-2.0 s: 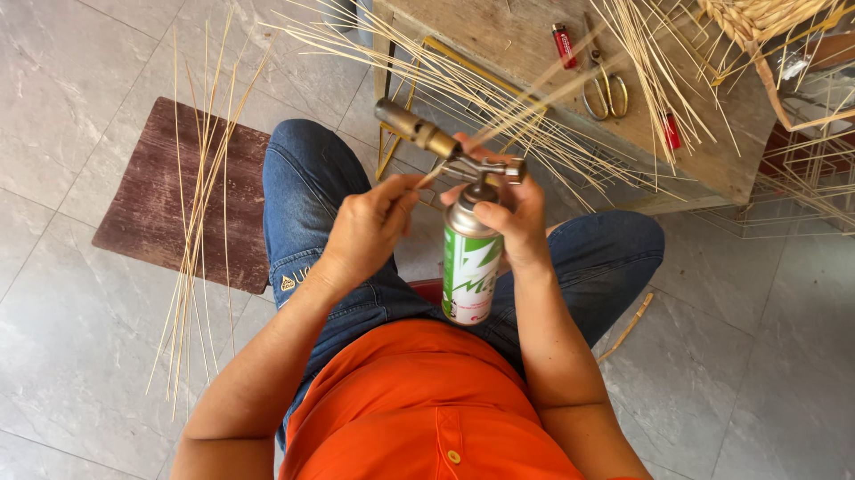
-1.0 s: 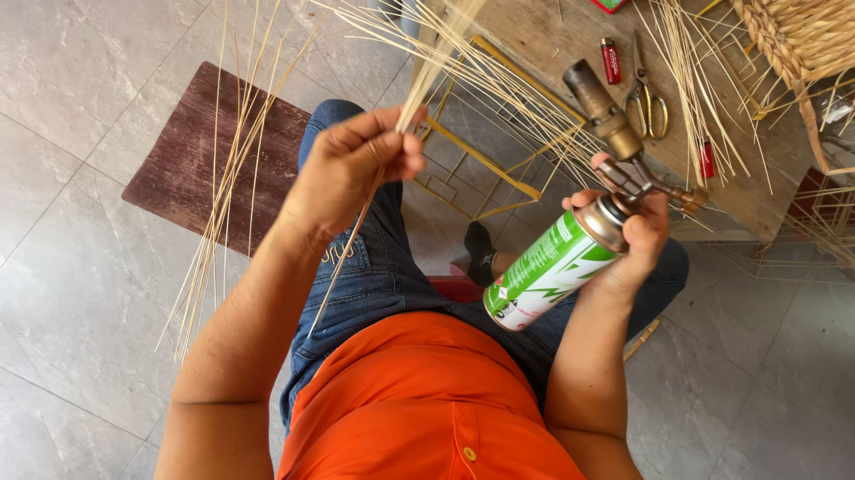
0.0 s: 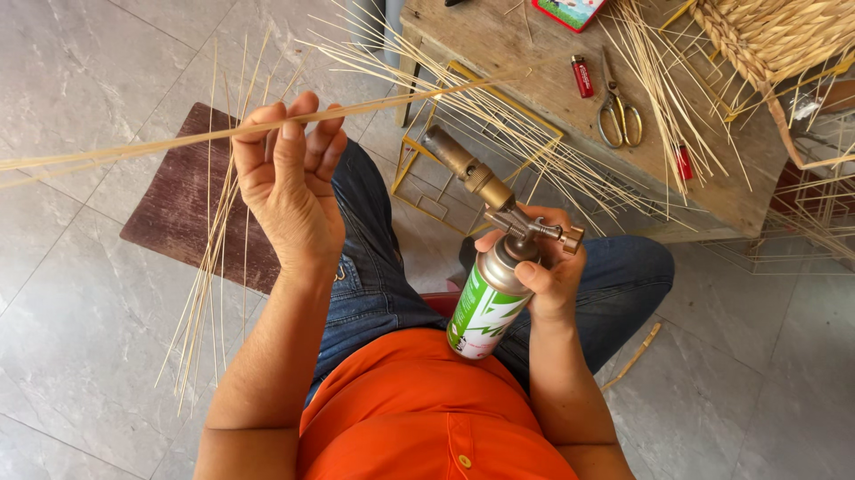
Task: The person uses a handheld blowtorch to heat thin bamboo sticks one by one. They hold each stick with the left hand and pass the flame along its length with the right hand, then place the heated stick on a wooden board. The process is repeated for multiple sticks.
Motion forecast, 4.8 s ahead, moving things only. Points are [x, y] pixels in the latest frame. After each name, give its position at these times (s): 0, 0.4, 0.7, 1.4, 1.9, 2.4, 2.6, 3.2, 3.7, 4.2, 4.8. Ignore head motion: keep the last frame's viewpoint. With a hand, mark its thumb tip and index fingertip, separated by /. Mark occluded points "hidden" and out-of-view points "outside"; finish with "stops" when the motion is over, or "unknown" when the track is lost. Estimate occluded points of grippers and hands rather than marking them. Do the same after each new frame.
blowtorch with green and white gas canister: [505, 267] [562, 245] [528, 259] [547, 252] [565, 243] [569, 242] [530, 259] [605, 253] [595, 255] [547, 262] [632, 215]
small bunch of thin bamboo sticks: [261, 128] [279, 125] [291, 124] [297, 124] [295, 124] [292, 121] [289, 120] [174, 39] [325, 125] [317, 160] [323, 186]
left hand: [286, 127]/[277, 113] [273, 131]/[262, 119] [268, 132]/[256, 120] [262, 131]/[251, 122] [257, 130]/[247, 119] [260, 125]/[248, 113] [263, 124]/[251, 112] [181, 47]/[198, 12] [264, 175]/[284, 154] [232, 219]/[249, 201] [231, 243]/[251, 221]
right hand: [522, 263]/[521, 214] [588, 239]/[589, 189] [557, 254]/[562, 200] [579, 242]/[580, 193] [600, 233]/[599, 189] [603, 233]/[602, 193] [560, 249]/[561, 201] [649, 250]/[647, 200] [634, 249]/[637, 199] [573, 255]/[576, 205] [672, 203]/[682, 167]

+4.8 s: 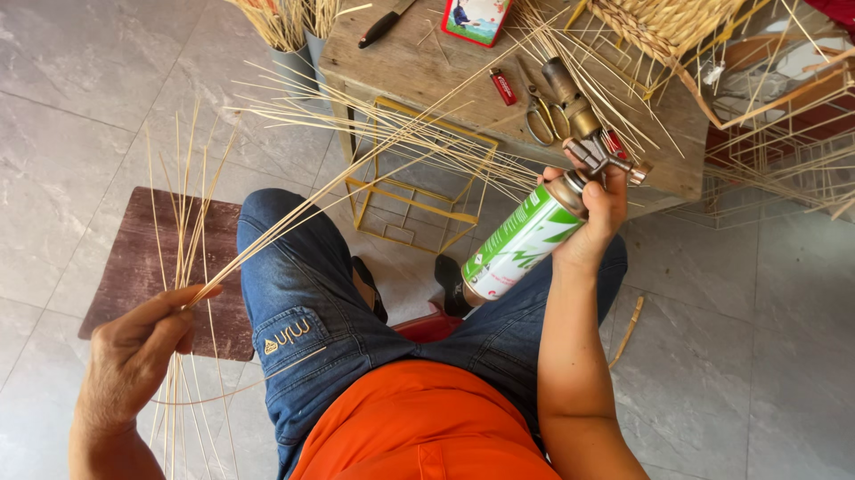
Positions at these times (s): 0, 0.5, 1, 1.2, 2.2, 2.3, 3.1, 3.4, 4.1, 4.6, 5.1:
blowtorch with green and white gas canister: [561, 203] [564, 194] [575, 194] [583, 197] [561, 199] [552, 204] [570, 199] [522, 234] [578, 236] [642, 274] [589, 260]
small bunch of thin bamboo sticks: [267, 237] [267, 237] [225, 224] [252, 228] [261, 235] [261, 238] [260, 238] [256, 235] [240, 168] [414, 125] hidden
left hand: [183, 313]/[202, 287] [179, 315]/[199, 290] [154, 306]/[172, 286] [158, 314]/[176, 292] [166, 316]/[184, 293] [168, 316]/[186, 293] [171, 315]/[191, 292] [178, 309]/[196, 288] [159, 227]/[180, 209] [394, 106]/[415, 104] [409, 142]/[422, 133]
right hand: [591, 185]/[595, 149] [597, 179]/[602, 143] [610, 178]/[609, 149] [619, 180]/[617, 153] [592, 182]/[596, 147] [583, 183]/[585, 150] [598, 185]/[605, 147] [548, 221]/[541, 181] [614, 222]/[620, 179] [692, 272]/[686, 223] [619, 254]/[622, 213]

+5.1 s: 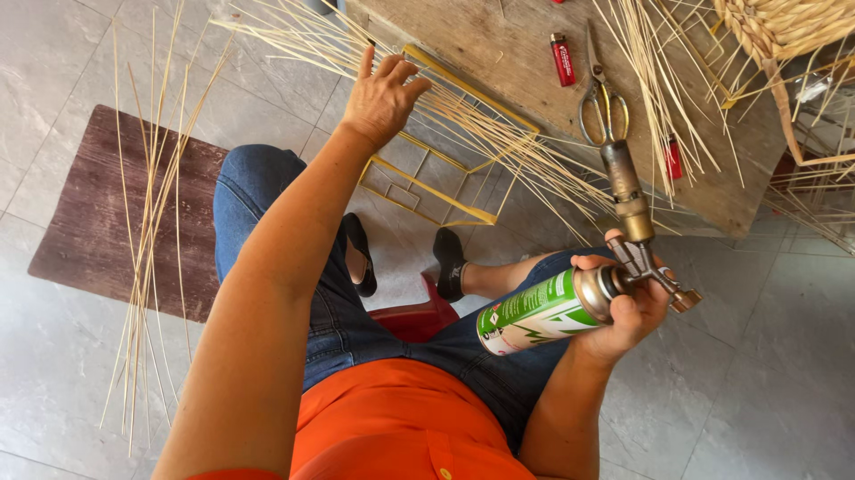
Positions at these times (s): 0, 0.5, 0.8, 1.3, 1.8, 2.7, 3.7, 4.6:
blowtorch with green and white gas canister: [588, 291] [546, 305] [544, 309] [533, 325] stops
large bundle of thin bamboo sticks: [147, 233] [147, 233] [147, 233] [133, 262] [145, 253] [159, 255] [169, 266] [207, 221]
left hand: [411, 93]/[428, 83] [369, 169]/[378, 152] [144, 230]/[136, 217] [199, 236]/[146, 225] [169, 231]/[166, 238] [142, 244]/[148, 244] [141, 241]/[152, 232] [246, 213]/[219, 185]
right hand: [625, 296]/[641, 244] [582, 302]/[611, 255] [579, 308]/[607, 254] [569, 325]/[595, 263] [572, 323]/[599, 264] [565, 323]/[582, 264] stops

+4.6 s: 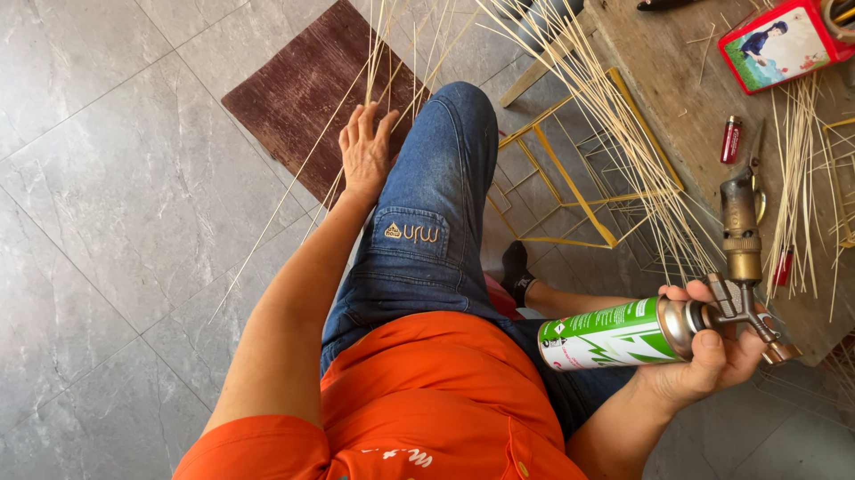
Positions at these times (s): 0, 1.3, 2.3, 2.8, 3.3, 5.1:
large bundle of thin bamboo sticks: [367, 133] [374, 130] [371, 103] [349, 103] [230, 19] hidden
left hand: [393, 144]/[393, 110] [416, 39]/outside [383, 122]/[339, 75] [350, 95]/[341, 98] outside unknown
right hand: [715, 331]/[746, 295] [707, 316]/[737, 282] [703, 323]/[730, 290] [704, 326]/[734, 291] [712, 324]/[744, 290] [726, 321]/[755, 285]

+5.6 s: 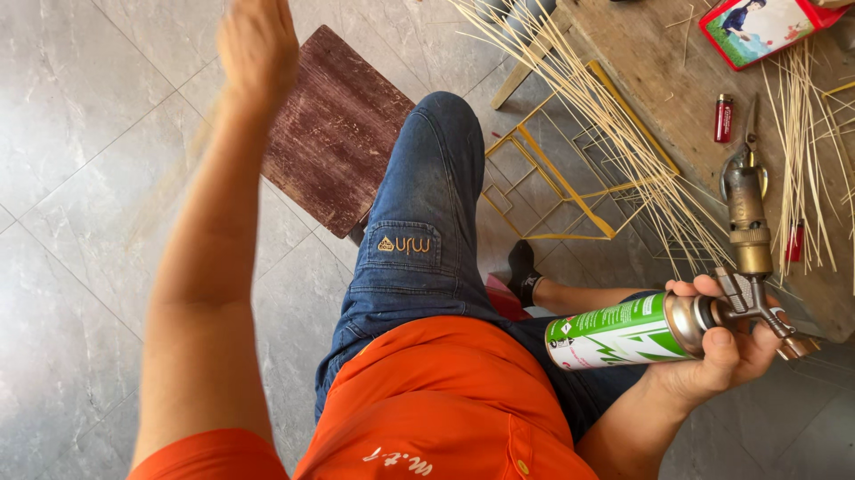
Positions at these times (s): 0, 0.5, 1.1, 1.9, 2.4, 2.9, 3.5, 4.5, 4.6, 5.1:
blowtorch with green and white gas canister: [675, 321] [673, 323] [673, 324] [677, 324] [676, 324] [671, 323] [670, 318] [685, 296] [705, 297] [698, 293]
large bundle of thin bamboo sticks: hidden [314, 129] [312, 139] [303, 127] [314, 107] stops
pair of thin bamboo sticks: hidden hidden hidden hidden [304, 110] [294, 111] [419, 136] [474, 176] stops
right hand: [724, 326]/[752, 287] [721, 327]/[754, 288] [721, 329]/[749, 288] [726, 330]/[755, 290] [724, 329]/[753, 289] [719, 326]/[748, 286] [711, 325]/[744, 288] [717, 300]/[756, 261] [739, 299]/[783, 263] [732, 291]/[769, 259]

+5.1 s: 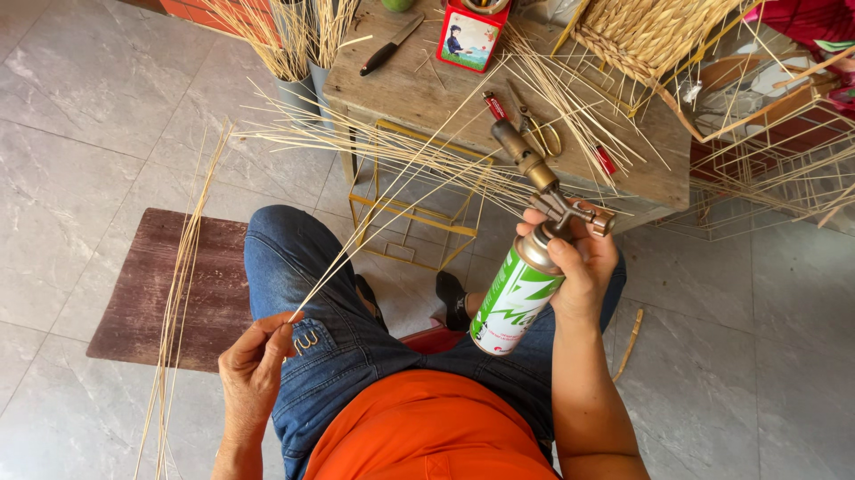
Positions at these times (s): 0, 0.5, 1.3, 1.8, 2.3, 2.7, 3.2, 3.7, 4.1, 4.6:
blowtorch with green and white gas canister: [537, 256] [543, 249] [553, 230] [580, 246] [561, 264] [576, 253] [525, 296] [492, 317] [529, 278] [514, 290]
pair of thin bamboo sticks: [341, 264] [339, 267] [337, 265] [333, 264] [326, 265] [325, 264] [334, 254] [349, 246] stops
left hand: [288, 326]/[295, 316] [290, 328]/[295, 317] [287, 330]/[292, 320] [283, 330]/[288, 320] [279, 329]/[284, 318] [278, 326]/[284, 315] [289, 313]/[298, 302] [311, 291]/[319, 281] stops
right hand: [554, 242]/[565, 203] [562, 235]/[571, 196] [580, 215]/[586, 171] [608, 231]/[619, 190] [588, 248]/[595, 205] [606, 239]/[606, 198] [545, 286]/[546, 234] [507, 310]/[501, 260] [550, 269]/[554, 218] [532, 281]/[534, 230]

